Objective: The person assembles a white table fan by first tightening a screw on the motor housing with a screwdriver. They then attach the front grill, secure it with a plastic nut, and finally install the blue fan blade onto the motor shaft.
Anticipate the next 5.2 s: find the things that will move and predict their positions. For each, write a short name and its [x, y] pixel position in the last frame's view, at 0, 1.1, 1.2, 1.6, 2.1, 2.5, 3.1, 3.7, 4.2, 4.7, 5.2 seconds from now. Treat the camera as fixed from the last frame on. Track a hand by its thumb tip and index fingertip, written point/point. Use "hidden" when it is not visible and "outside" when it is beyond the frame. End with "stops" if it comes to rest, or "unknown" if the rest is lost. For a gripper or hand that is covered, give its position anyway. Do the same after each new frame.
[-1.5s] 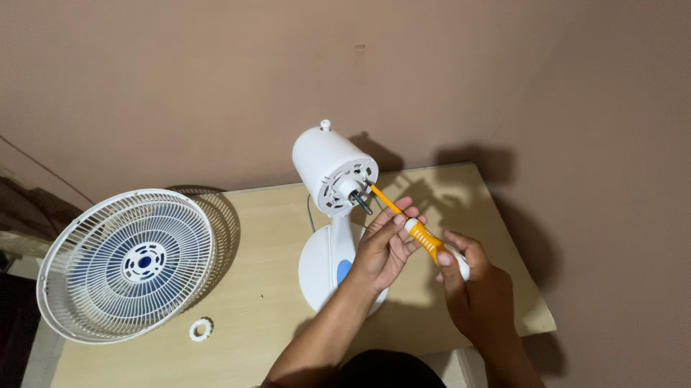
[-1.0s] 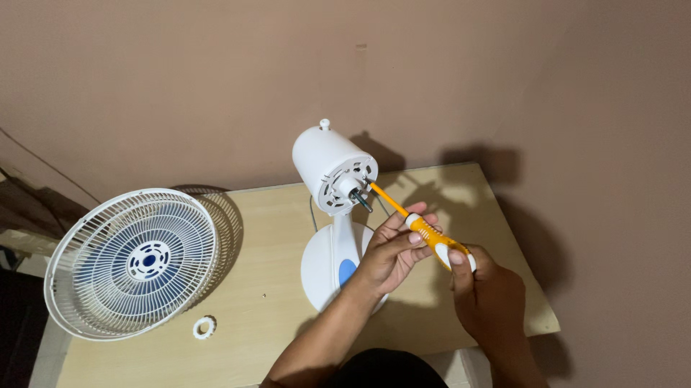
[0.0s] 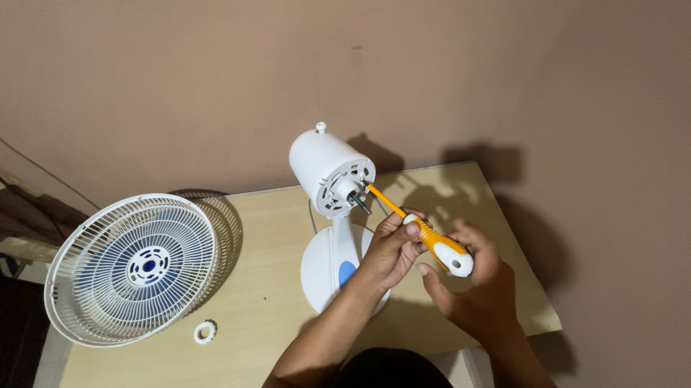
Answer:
orange and white screwdriver: [425, 234] [426, 227] [426, 227] [424, 229] [421, 229] [419, 226] [414, 224] [421, 225] [422, 226] [420, 229] [387, 298]
left hand: [415, 223]/[422, 212] [411, 235]/[418, 207] [413, 230]/[416, 208] [412, 234]/[420, 206] [410, 230]/[416, 208] [407, 232]/[413, 209] [404, 222]/[412, 204] [339, 201]/[277, 144] [336, 201]/[316, 138] [335, 200]/[310, 137] [278, 248]/[262, 233]
right hand: [424, 264]/[462, 232] [446, 248]/[460, 238] [447, 251]/[461, 237] [447, 247]/[461, 247] [447, 245]/[455, 246] [439, 245]/[449, 243] [422, 250]/[437, 242] [426, 255]/[434, 226] [422, 246]/[421, 223] [427, 248]/[422, 234] [393, 312]/[383, 297]

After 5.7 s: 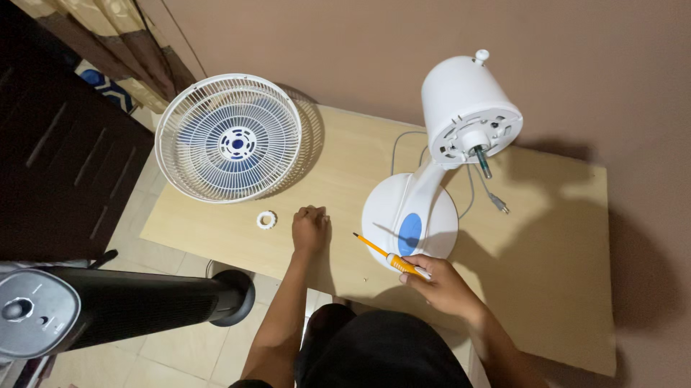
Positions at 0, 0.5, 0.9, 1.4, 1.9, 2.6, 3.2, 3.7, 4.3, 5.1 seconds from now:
orange and white screwdriver: [397, 262] [417, 254] [450, 263] [481, 271] [500, 257] [482, 233] [474, 225] [468, 225] [463, 225] [459, 223]
small dark screw: hidden [367, 205] [396, 203] [437, 198] [470, 168] [455, 150] hidden hidden hidden hidden
left hand: [323, 218]/[323, 211] [363, 194]/[370, 196] [388, 194]/[394, 197] [427, 191]/[436, 193] [456, 166]/[468, 165] [447, 150]/[455, 153] [453, 189]/[475, 186] [458, 191]/[469, 194] [448, 191]/[466, 189] [457, 183]/[460, 187]
right hand: [402, 278]/[399, 264] [421, 273]/[418, 250] [459, 285]/[452, 262] [479, 295]/[488, 265] [490, 285]/[514, 253] [473, 260]/[495, 231] [462, 254]/[483, 226] [455, 256]/[483, 231] [462, 250]/[477, 232] [437, 262]/[479, 234]

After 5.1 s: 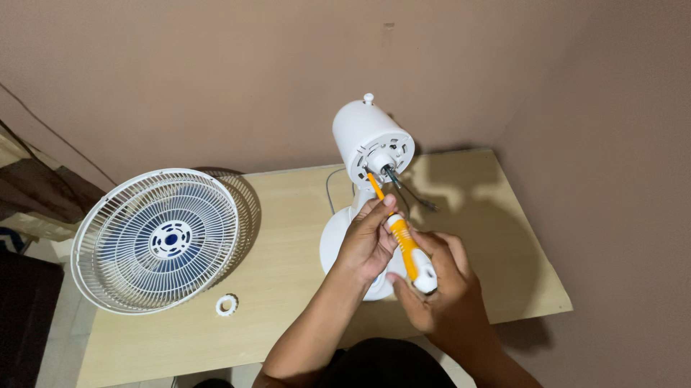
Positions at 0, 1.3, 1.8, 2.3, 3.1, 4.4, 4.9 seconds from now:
orange and white screwdriver: [401, 232] [411, 230] [409, 228] [407, 224] [414, 219] [417, 216] [419, 222]
left hand: [388, 199]/[391, 201] [380, 203]/[396, 201] [388, 210]/[401, 199] [392, 214]/[398, 196] [390, 222]/[395, 193] [359, 177]/[322, 112] [358, 178]/[349, 115]
right hand: [395, 272]/[417, 235] [410, 256]/[420, 230] [410, 264]/[419, 237] [400, 263]/[415, 234] [403, 273]/[419, 233] [405, 242]/[420, 239] [401, 244]/[415, 240]

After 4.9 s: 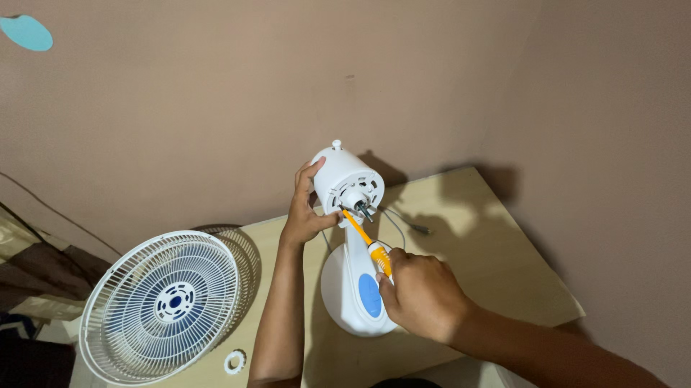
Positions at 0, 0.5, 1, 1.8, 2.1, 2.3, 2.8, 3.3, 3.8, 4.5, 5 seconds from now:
orange and white screwdriver: [380, 257] [385, 257] [436, 305] [459, 271] [457, 268] [457, 268] [466, 254] stops
white fan grill with center hole: [164, 305] [164, 305] [164, 305] [164, 305] [158, 301] [159, 303] [146, 287] [151, 255] [328, 222] [346, 207] [343, 201]
left hand: [340, 217]/[322, 160] [340, 215]/[324, 158] [343, 224]/[308, 168] [198, 343]/[174, 382] [172, 346]/[182, 356] [178, 350]/[190, 348] [181, 361]/[178, 351] [189, 358]/[178, 341] [272, 322]/[273, 312] [286, 301]/[282, 289] [328, 294]/[317, 285]
right hand: [381, 277]/[396, 271] [383, 278]/[389, 267] [447, 321]/[445, 309] [468, 268]/[474, 266] [472, 262]/[479, 263] [475, 260]/[483, 263] [487, 247]/[490, 250] [442, 222]/[435, 213] [443, 198]/[436, 169] [441, 183]/[436, 167] [430, 194]/[431, 176]

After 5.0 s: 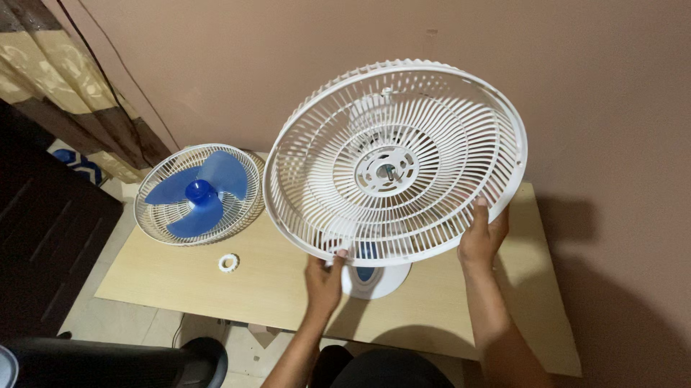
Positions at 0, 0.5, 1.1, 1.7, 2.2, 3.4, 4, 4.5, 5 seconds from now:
left hand: [340, 250]/[333, 239] [329, 248]/[331, 235] [288, 228]/[291, 227] [351, 249]/[353, 243] [320, 238]/[325, 235] [349, 247]/[345, 235] [291, 222]/[290, 213] [298, 221]/[278, 203] [335, 245]/[340, 236]
right hand: [480, 197]/[489, 180] [467, 209]/[473, 190] [486, 183]/[487, 171] [466, 205]/[471, 191] [475, 194]/[484, 178] [466, 201]/[467, 188] [488, 175]/[491, 160] [483, 182]/[485, 173] [449, 215]/[453, 202]

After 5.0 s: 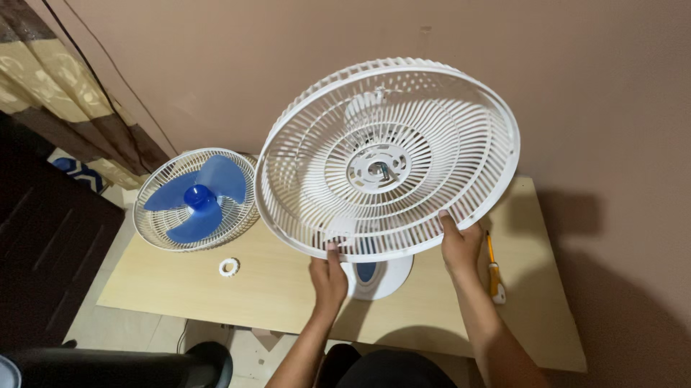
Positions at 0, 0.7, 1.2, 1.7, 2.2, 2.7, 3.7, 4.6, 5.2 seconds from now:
white fan grill with center hole: [383, 165] [386, 155] [394, 152] stops
left hand: [331, 246]/[336, 236] [279, 201]/[285, 199] [284, 188]/[290, 197] [283, 177]/[286, 175] [281, 170]/[283, 163] [278, 166]/[278, 158] [398, 183]/[364, 148] [401, 178]/[373, 137] [399, 180]/[372, 137]
right hand: [444, 213]/[448, 200] [482, 174]/[483, 161] [481, 180]/[484, 166] [474, 181]/[472, 169] [470, 182]/[465, 173] [460, 188]/[460, 177] [504, 205]/[476, 169] [475, 122]/[440, 110] [476, 124]/[443, 111]

